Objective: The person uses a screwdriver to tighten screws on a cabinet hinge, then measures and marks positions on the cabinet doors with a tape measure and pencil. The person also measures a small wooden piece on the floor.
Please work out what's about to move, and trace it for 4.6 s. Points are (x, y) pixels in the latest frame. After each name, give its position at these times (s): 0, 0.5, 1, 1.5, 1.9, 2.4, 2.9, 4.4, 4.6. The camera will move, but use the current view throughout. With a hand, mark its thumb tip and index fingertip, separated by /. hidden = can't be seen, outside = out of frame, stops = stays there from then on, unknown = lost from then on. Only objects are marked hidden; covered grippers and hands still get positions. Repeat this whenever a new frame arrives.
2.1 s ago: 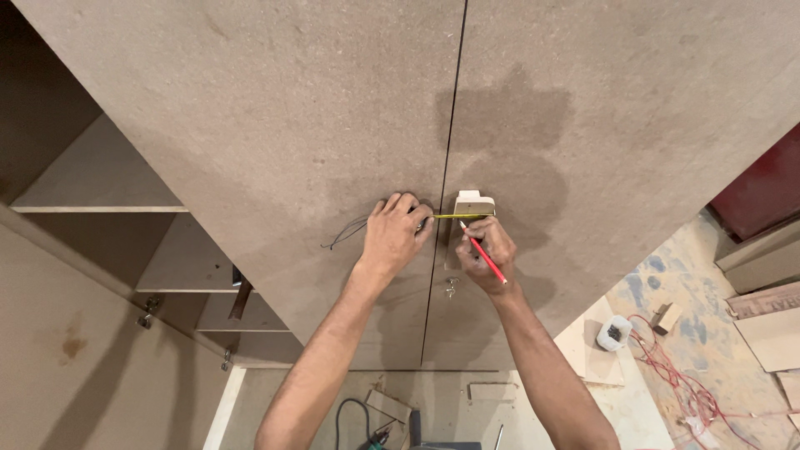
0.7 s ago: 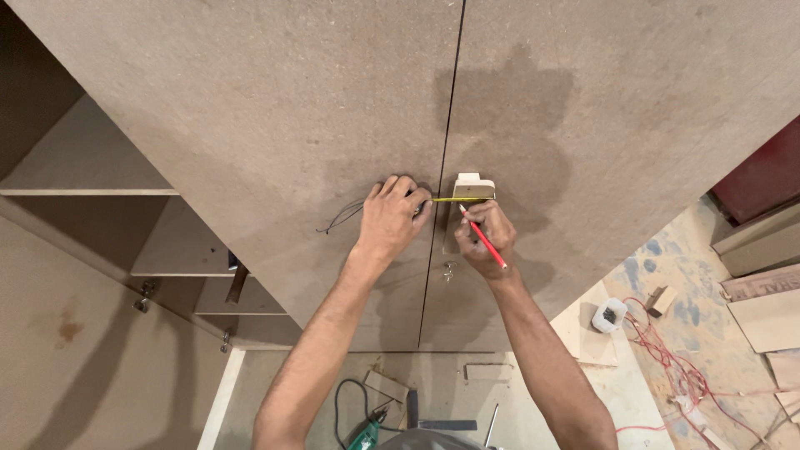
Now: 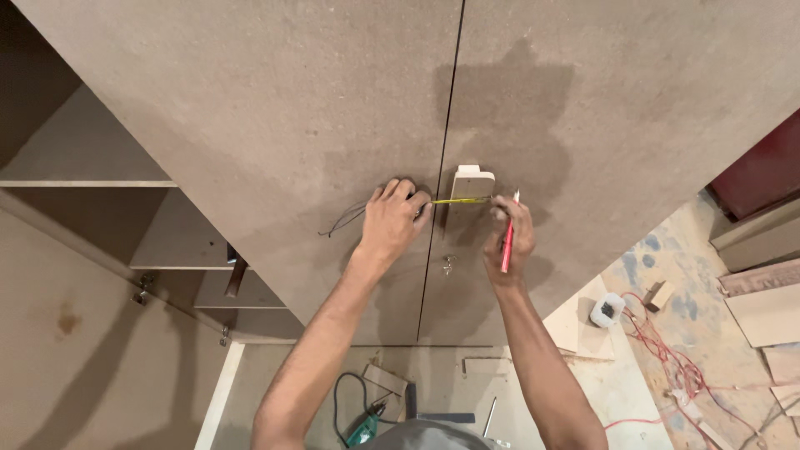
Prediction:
yellow and black tape measure: (412, 206) (412, 217) (411, 227) (411, 228) stops
red pencil: (509, 235) (495, 238) (492, 247) (466, 267) stops
left hand: (428, 205)/(423, 200) (426, 220)/(422, 215) (424, 229)/(422, 223) (424, 230)/(422, 225) stops
right hand: (493, 210)/(497, 199) (482, 219)/(490, 215) (481, 228)/(488, 225) (456, 255)/(457, 242) stops

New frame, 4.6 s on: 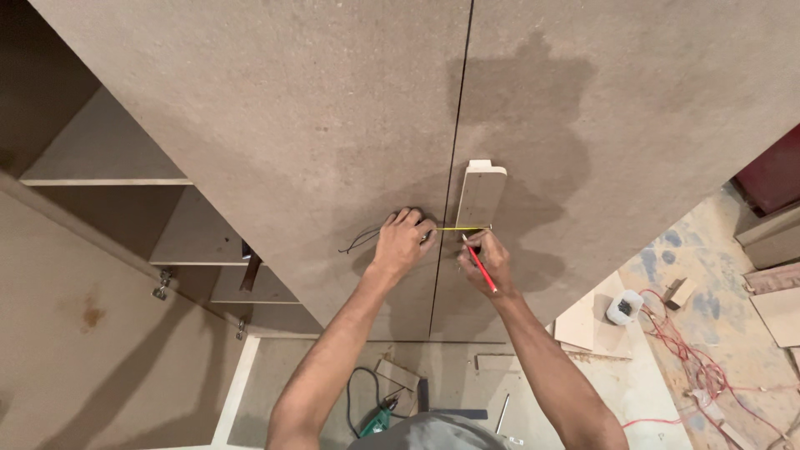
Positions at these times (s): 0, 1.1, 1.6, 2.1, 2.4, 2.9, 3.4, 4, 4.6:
yellow and black tape measure: (420, 233) (421, 233) (421, 234) (420, 235) (419, 234) (419, 236) (420, 236) (423, 238) (418, 320)
left hand: (433, 232)/(429, 229) (435, 234)/(430, 231) (434, 235)/(430, 232) (435, 235)/(430, 232) (434, 235)/(430, 231) (434, 236)/(430, 232) (433, 236)/(430, 232) (436, 240)/(429, 225) (427, 292)/(430, 285)
right hand: (461, 252)/(471, 243) (462, 252)/(470, 244) (462, 254)/(470, 246) (461, 253)/(470, 247) (460, 254)/(469, 247) (460, 255)/(468, 247) (460, 256)/(467, 249) (469, 263)/(475, 256) (461, 286)/(457, 286)

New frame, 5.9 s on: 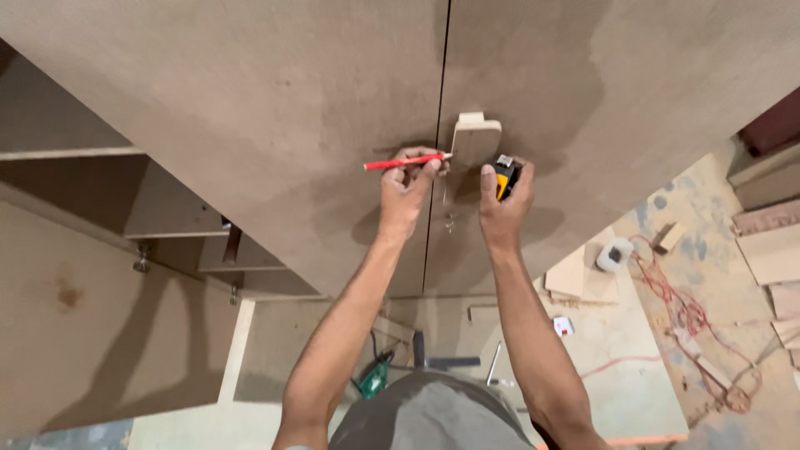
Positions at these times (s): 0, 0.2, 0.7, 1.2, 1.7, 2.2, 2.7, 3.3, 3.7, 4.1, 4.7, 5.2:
red pencil: (408, 161) (408, 164) (404, 164) (403, 161) (403, 152) (400, 154) (400, 154) (401, 169) (401, 180) (401, 189) (402, 195) (404, 210)
left hand: (434, 163)/(433, 155) (436, 162)/(434, 155) (430, 160)/(429, 157) (430, 160)/(428, 156) (432, 150)/(429, 146) (429, 151)/(426, 147) (430, 148)/(428, 143) (430, 164)/(427, 158) (429, 176)/(426, 173) (428, 182)/(423, 180) (428, 191)/(424, 188) (429, 207)/(425, 205)

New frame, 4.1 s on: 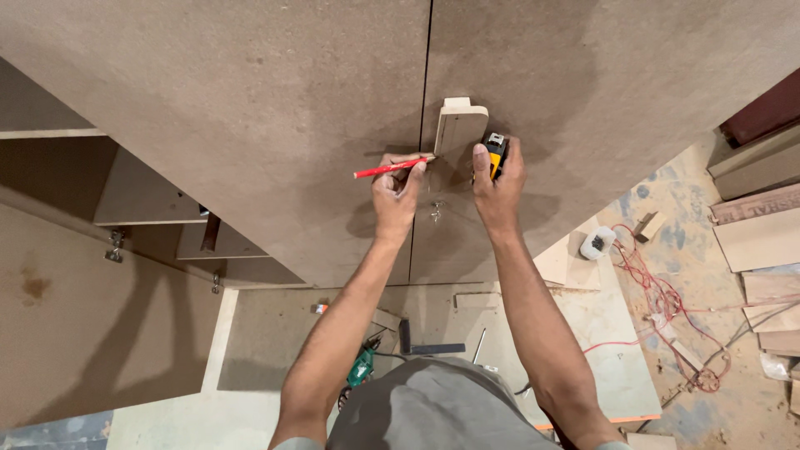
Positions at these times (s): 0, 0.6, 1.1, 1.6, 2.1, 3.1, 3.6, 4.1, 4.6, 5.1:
yellow and black tape measure: (495, 155) (496, 159) (497, 159) (499, 159) (499, 163) (445, 274) (416, 284) (387, 307) (376, 304) (379, 292)
red pencil: (392, 167) (393, 174) (395, 190) (394, 189) (394, 189) (414, 246) (426, 258) (397, 278) (384, 275) (391, 271)
brown cabinet door with wooden handle: (79, 310) (79, 310) (79, 310) (79, 310) (79, 310) (79, 310) (79, 310) (79, 310) (72, 321) (171, 238)
left hand: (421, 161)/(416, 159) (421, 171)/(417, 167) (421, 187)/(417, 185) (420, 188)/(417, 186) (419, 191)/(417, 188) (416, 269)/(420, 273) (398, 275)/(391, 282) outside (40, 374)/(46, 398) (213, 220)/(108, 228)
right hand: (479, 144)/(488, 148) (479, 149)/(489, 153) (481, 151)/(490, 152) (483, 152)/(492, 151) (481, 153)/(492, 155) (442, 253)/(443, 242) (419, 258)/(407, 263) (385, 281)/(372, 277) (375, 280)/(361, 276) (379, 274)/(367, 267)

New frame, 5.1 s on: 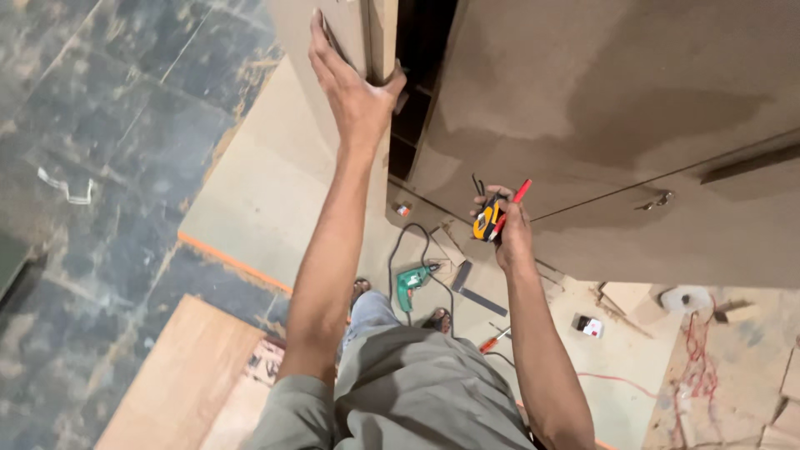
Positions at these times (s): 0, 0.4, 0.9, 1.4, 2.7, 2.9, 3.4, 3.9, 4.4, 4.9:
yellow and black tape measure: (488, 219) (481, 199) (471, 202) (438, 181) (432, 78) (425, 61) (431, 16) (435, 6) (437, 1) (433, 8)
red pencil: (511, 206) (509, 192) (496, 198) (467, 162) (485, 92) (493, 96) (517, 77) (510, 68) (518, 115) (498, 90)
brown cabinet door with wooden handle: (344, 63) outside outside outside stops
left hand: (398, 66)/(313, 18) (459, 27)/outside (466, 12)/outside (441, 139)/(442, 119) (437, 90)/(449, 48) (435, 67)/(436, 42) (444, 24)/(445, 16) (453, 18)/(449, 8) (453, 9)/(450, 1) (453, 15)/(451, 8)
right hand: (500, 203)/(488, 190) (501, 186)/(492, 172) (488, 191)/(482, 177) (455, 163)/(454, 143) (453, 84)/(462, 68) (474, 80)/(478, 67) (510, 52)/(517, 40) (506, 44)/(519, 36) (524, 70)/(514, 61) (506, 45)/(521, 26)

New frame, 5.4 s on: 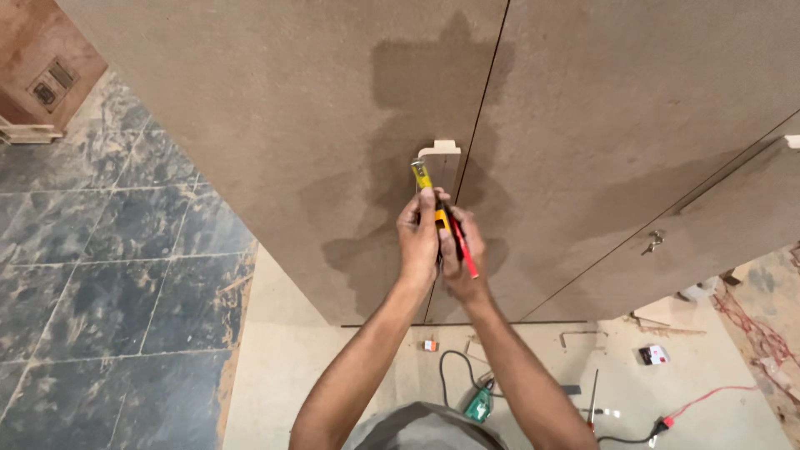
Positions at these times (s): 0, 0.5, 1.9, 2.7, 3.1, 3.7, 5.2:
yellow and black tape measure: (440, 217) (486, 182) (481, 179) (478, 177) (483, 176) (490, 176) (498, 174)
red pencil: (461, 243) (508, 195) (503, 188) (497, 193) (499, 193) (507, 193) (481, 202)
left hand: (428, 191)/(442, 193) (422, 167)/(435, 176) (446, 175)/(460, 184) (445, 174)/(458, 181) (454, 174)/(464, 182) (464, 169)/(481, 177) (473, 166)/(490, 165)
right hand: (445, 226)/(450, 204) (473, 185)/(487, 162) (471, 174)/(489, 148) (470, 181)/(484, 153) (473, 181)/(485, 156) (482, 184)/(492, 158) (464, 194)/(468, 182)

